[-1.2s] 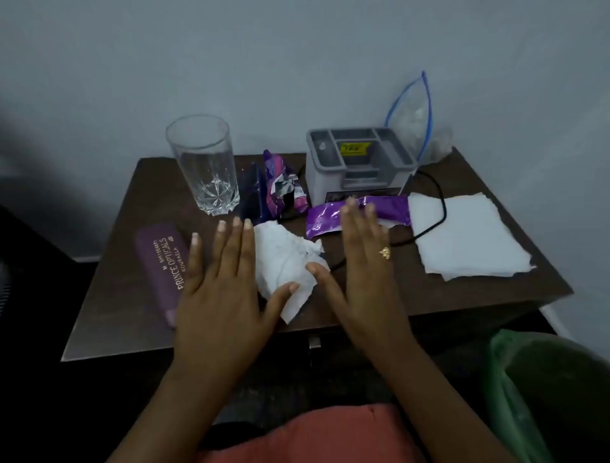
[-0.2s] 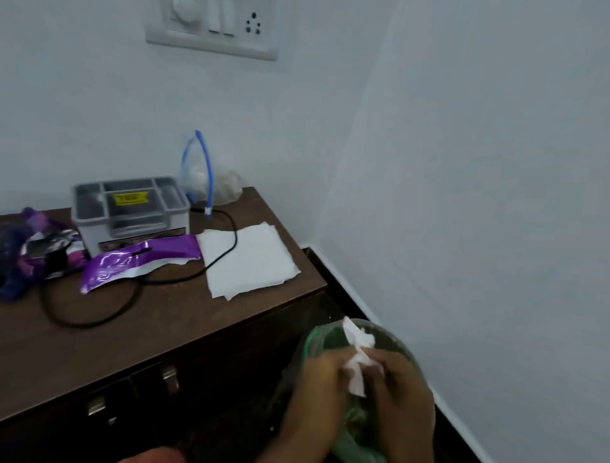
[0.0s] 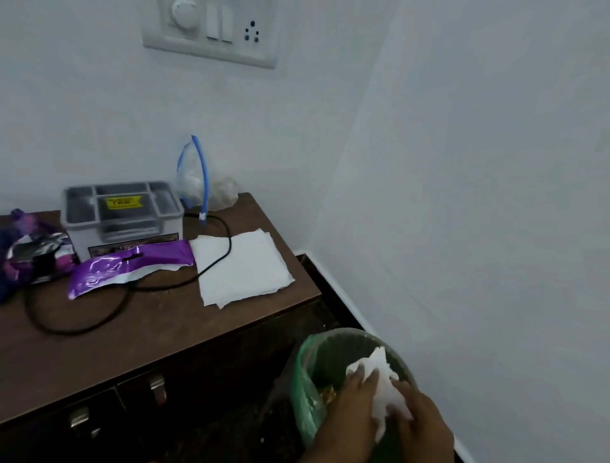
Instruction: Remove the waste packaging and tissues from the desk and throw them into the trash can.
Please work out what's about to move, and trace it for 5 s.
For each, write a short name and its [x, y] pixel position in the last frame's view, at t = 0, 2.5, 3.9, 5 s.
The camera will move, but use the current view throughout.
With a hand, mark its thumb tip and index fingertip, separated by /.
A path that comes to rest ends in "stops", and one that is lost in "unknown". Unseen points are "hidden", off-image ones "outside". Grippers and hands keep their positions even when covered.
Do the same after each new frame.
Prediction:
crumpled pink and silver wrapper: [40, 250] [359, 419] hidden hidden
long purple wrapper: [130, 264] [130, 264] [285, 324] hidden
left hand: [374, 403]/[377, 361] [348, 404]/[353, 346] [265, 328]/[282, 311] [182, 149]/[164, 144]
right hand: [387, 407]/[386, 381] [372, 415]/[369, 405] [300, 325]/[292, 296] [210, 171]/[236, 155]

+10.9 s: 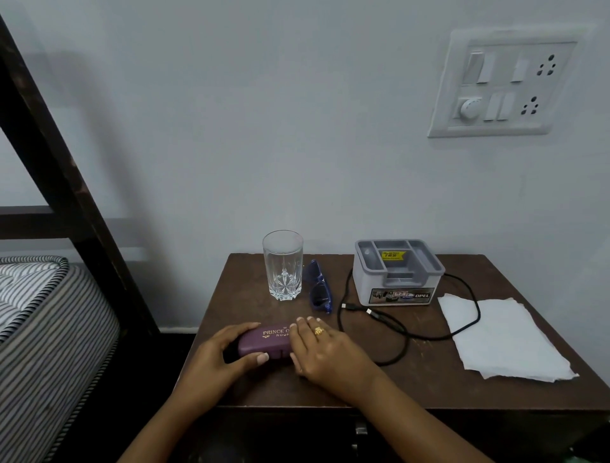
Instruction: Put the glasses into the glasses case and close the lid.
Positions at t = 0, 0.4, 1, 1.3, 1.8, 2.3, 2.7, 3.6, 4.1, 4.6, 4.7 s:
maroon glasses case: [281, 342] [280, 345] [289, 337] [290, 332] [289, 327] [292, 328] [287, 330] [286, 329] [291, 332] stops
blue sunglasses: [317, 286] [317, 286] [317, 286] [317, 286] [316, 278] [331, 227] [284, 336] [292, 343] [292, 343] hidden hidden
left hand: [271, 362]/[263, 327] [267, 376]/[263, 325] [268, 372]/[252, 305] [265, 371]/[250, 303] [270, 375]/[253, 304] [271, 378]/[253, 301] [267, 373]/[251, 308] [267, 369]/[255, 304] [268, 364]/[256, 308] [269, 360]/[256, 306] [268, 359]/[261, 317]
right hand: [294, 347]/[294, 326] [295, 359]/[292, 332] [325, 304]/[316, 298] [322, 293]/[326, 313] [320, 270]/[327, 276] [339, 215]/[336, 220] [279, 331]/[268, 319] [308, 309]/[301, 302] [331, 310]/[321, 308] [322, 359]/[308, 328] [322, 362]/[308, 329]

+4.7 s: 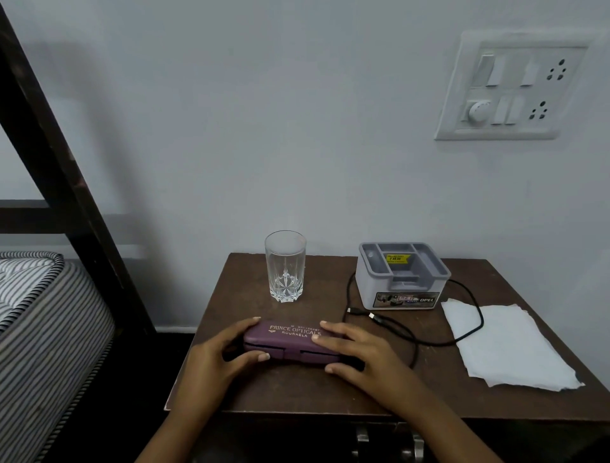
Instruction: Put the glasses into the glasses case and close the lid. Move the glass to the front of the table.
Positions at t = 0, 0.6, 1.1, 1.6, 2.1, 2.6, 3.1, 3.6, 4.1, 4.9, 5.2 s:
maroon glasses case: [294, 341] [292, 341] [292, 343] [297, 334] [297, 334] [297, 334] [297, 334] [297, 334] [283, 282] [279, 273] [279, 273]
clear drinking glass: [286, 266] [286, 266] [286, 266] [286, 266] [287, 259] [299, 338] [293, 352] stops
left hand: [269, 363]/[263, 320] [267, 360]/[263, 324] [267, 366]/[259, 315] [284, 285]/[255, 253] [299, 275]/[287, 245] [324, 400]/[297, 312] [315, 421]/[294, 336] [253, 368]/[245, 314] [260, 303]/[262, 267] [251, 325]/[246, 271] [315, 433]/[290, 335]
right hand: [325, 368]/[311, 333] [326, 357]/[315, 329] [323, 362]/[310, 344] [299, 294]/[316, 258] [286, 280]/[298, 245] [301, 378]/[311, 315] [294, 394]/[303, 332] [334, 359]/[338, 309] [307, 301]/[309, 265] [327, 332]/[327, 279] [287, 417]/[302, 339]

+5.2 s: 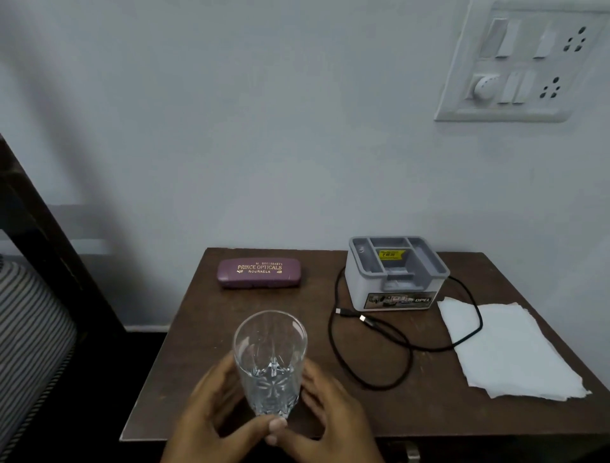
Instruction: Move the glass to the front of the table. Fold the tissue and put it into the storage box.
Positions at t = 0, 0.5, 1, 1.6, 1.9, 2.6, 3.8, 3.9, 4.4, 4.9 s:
clear drinking glass: [271, 366] [249, 299] [247, 298] [253, 295] stops
stack of white tissues: [510, 348] [510, 348] [510, 348] [510, 348] [515, 348] [449, 380] [398, 375] [401, 375] [422, 428] [422, 428]
black USB cable: [411, 347] [411, 347] [411, 347] [411, 347] [403, 337] [370, 298] [386, 306] stops
left hand: outside/[267, 351] [259, 338]/[254, 293] [257, 330]/[252, 289] [357, 395]/[364, 363] [464, 393]/[463, 348] [421, 318]/[414, 298] [391, 377]/[383, 342] [393, 377]/[385, 341] [376, 351]/[382, 321] [377, 338]/[376, 304]
right hand: [263, 449]/[282, 352] [244, 348]/[254, 302] [245, 341]/[257, 298] [423, 363]/[427, 333] [517, 369]/[501, 324] [424, 391]/[428, 370] [399, 324]/[398, 317] [400, 325]/[401, 322] [402, 339]/[404, 336] [419, 337]/[416, 330]

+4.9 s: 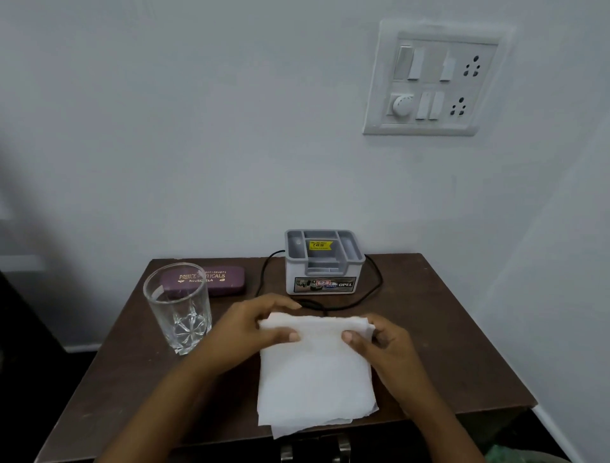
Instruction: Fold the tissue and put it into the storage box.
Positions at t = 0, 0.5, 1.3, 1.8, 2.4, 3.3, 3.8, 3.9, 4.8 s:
single white tissue sheet: [315, 363] [316, 354] [309, 361] [310, 360] [318, 352] [334, 195] [330, 206] [325, 207] [323, 219]
left hand: [303, 338]/[304, 306] [288, 354]/[297, 339] [294, 340]/[290, 334] [296, 349]/[293, 336] [303, 354]/[301, 327] [329, 193]/[328, 197] [323, 203]/[324, 207] [321, 206]/[322, 210] [321, 225]/[313, 230]
right hand: [343, 334]/[341, 328] [341, 345]/[331, 331] [365, 376]/[342, 388] [364, 367]/[362, 381] [342, 337]/[337, 322] [331, 215]/[334, 202] [329, 222]/[331, 204] [326, 224]/[327, 206] [321, 232]/[328, 214]

